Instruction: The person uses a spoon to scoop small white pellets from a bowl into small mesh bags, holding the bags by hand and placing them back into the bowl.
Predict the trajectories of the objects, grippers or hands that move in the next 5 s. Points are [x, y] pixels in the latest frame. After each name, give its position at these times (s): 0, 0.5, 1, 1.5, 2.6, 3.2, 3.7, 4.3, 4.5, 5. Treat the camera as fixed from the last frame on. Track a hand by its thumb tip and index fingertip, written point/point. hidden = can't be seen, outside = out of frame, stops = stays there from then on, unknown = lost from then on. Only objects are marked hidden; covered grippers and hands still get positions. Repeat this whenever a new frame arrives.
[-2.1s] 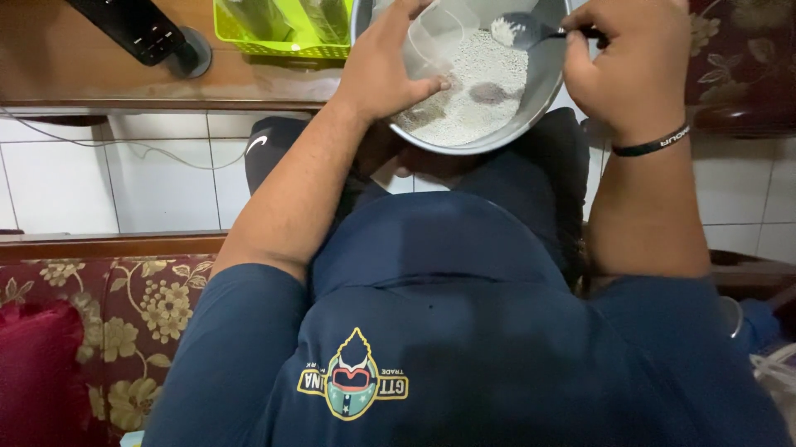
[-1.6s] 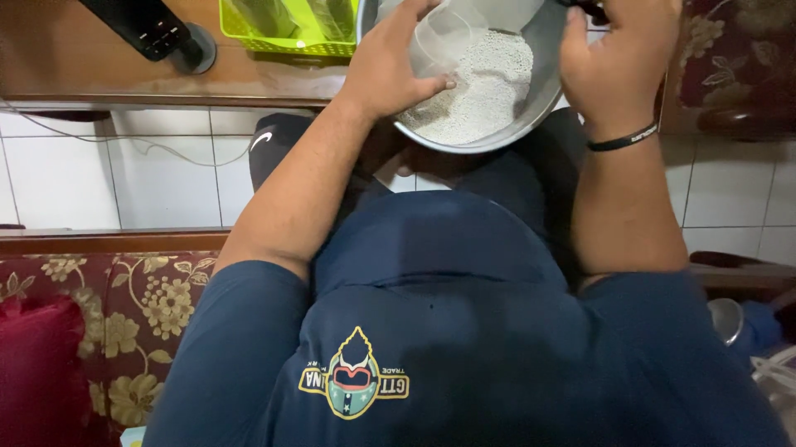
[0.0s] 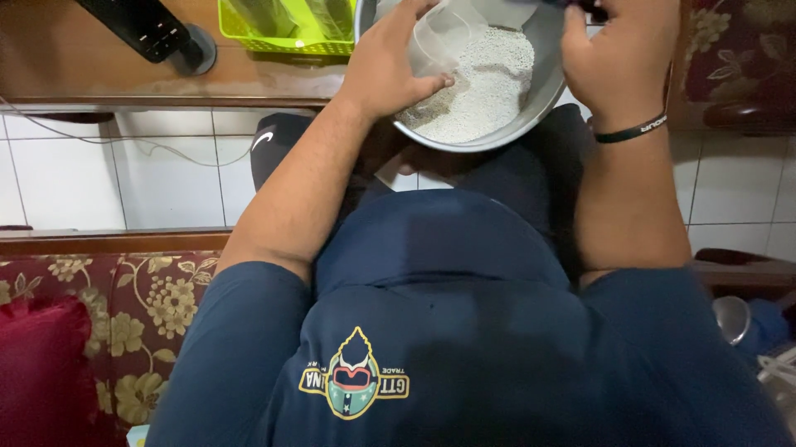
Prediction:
dark spoon: [580, 5] [480, 110] [539, 44] [589, 10] [476, 80] [551, 28] [596, 9] [461, 76] [468, 92] [555, 12]
right hand: [569, 20]/[569, 13] [497, 107]/[489, 105] [571, 40]/[556, 34] [561, 8]/[580, 16] [492, 83]/[486, 77] [578, 27]/[569, 21] outside/[600, 18] [471, 82]/[470, 80] [482, 87]/[476, 88] [574, 15]/[576, 21]

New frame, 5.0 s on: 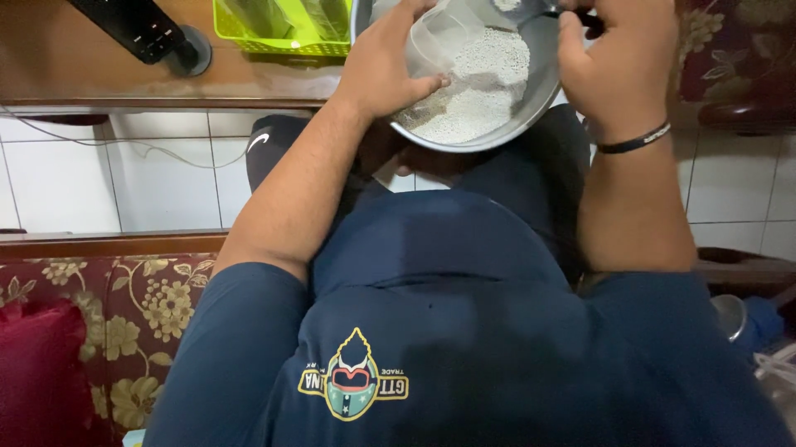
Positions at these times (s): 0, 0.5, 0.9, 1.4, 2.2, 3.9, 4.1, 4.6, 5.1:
dark spoon: [551, 11] [520, 38] [463, 98] [489, 87] [586, 10] [580, 13] [495, 67] [479, 82] [525, 9]
right hand: [570, 15]/[572, 20] [535, 47]/[530, 38] [479, 97]/[473, 95] [508, 82]/[505, 83] [564, 4]/[579, 22] [554, 22]/[552, 24] [510, 68]/[510, 62] [497, 78]/[494, 78] [530, 17]/[537, 18]

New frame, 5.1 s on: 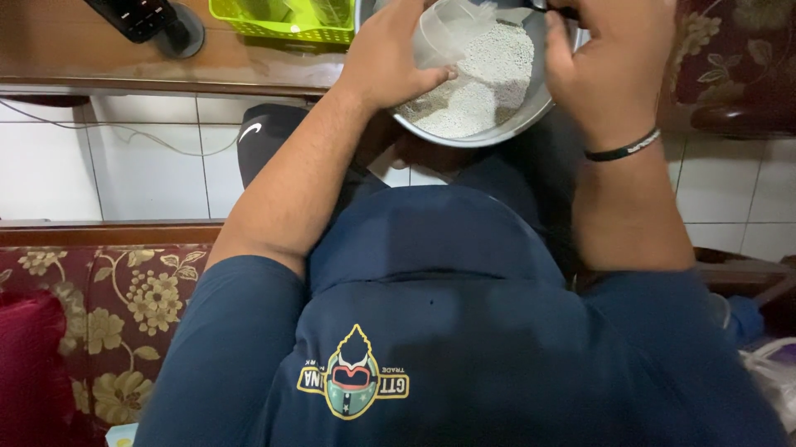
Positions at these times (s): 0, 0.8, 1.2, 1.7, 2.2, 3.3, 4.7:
dark spoon: [542, 4] [478, 77] [548, 31] [601, 9] [474, 99] [613, 11] [525, 6]
right hand: [546, 13]/[554, 14] [493, 74]/[491, 76] [566, 35]/[566, 35] outside/[578, 12] [490, 93]/[483, 94] outside/[600, 11] [527, 20]/[539, 11]

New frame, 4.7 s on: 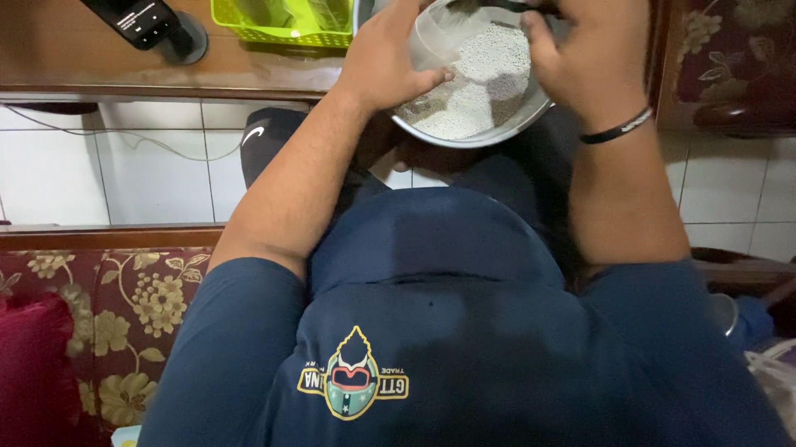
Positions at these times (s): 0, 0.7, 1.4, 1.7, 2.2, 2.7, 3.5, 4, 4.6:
dark spoon: [522, 6] [498, 44] [526, 44] [520, 65] [508, 56] [514, 49] [492, 67] [502, 48] [475, 67]
translucent small bag: [445, 36] [447, 32] [487, 30] [484, 29] [474, 28] [480, 30] [461, 30] [471, 23] [434, 24]
left hand: [447, 75]/[438, 1] [472, 15]/outside [448, 17]/[455, 30] [471, 33]/[472, 37] [462, 19]/[456, 20] [461, 27]/[471, 40] [448, 23]/[457, 35] [441, 5]/[449, 7] [451, 20]/outside
right hand: [524, 20]/[536, 11] [458, 87]/[475, 14] [474, 65]/[478, 36] [471, 93]/[489, 21] [462, 98]/[483, 16] [457, 90]/[499, 4] [450, 99]/[474, 26] [453, 83]/[496, 14] [445, 118]/[461, 18]

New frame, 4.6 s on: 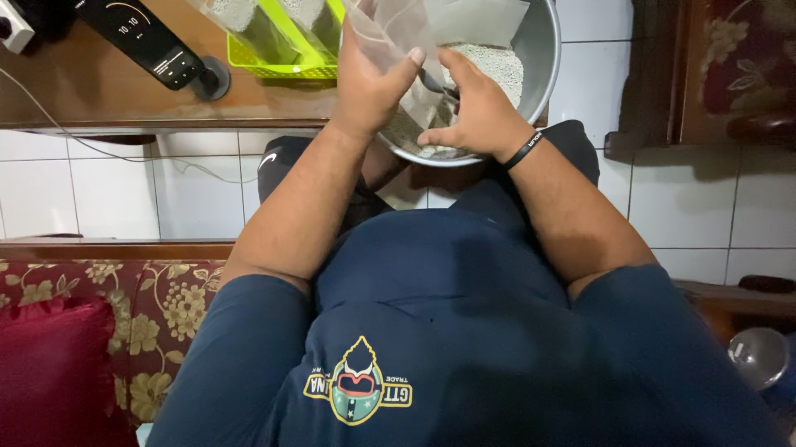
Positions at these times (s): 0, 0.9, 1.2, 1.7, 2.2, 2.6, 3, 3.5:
dark spoon: [443, 92] [474, 59] [474, 60] [473, 60] [478, 67] [472, 46] [462, 86] [461, 113]
left hand: [415, 51]/outside [411, 86]/[402, 9] [403, 79]/[407, 12] [385, 58]/[396, 4] [403, 55]/[372, 7] [406, 67]/[367, 4] [406, 81]/[383, 23] [421, 92]/[398, 28]
right hand: [415, 139]/[429, 48] [457, 84]/[447, 84] [460, 74]/[453, 75] [451, 83]/[447, 73] [454, 73]/[458, 80] [464, 70]/[459, 52] [474, 93]/[467, 83] [472, 107]/[468, 111]

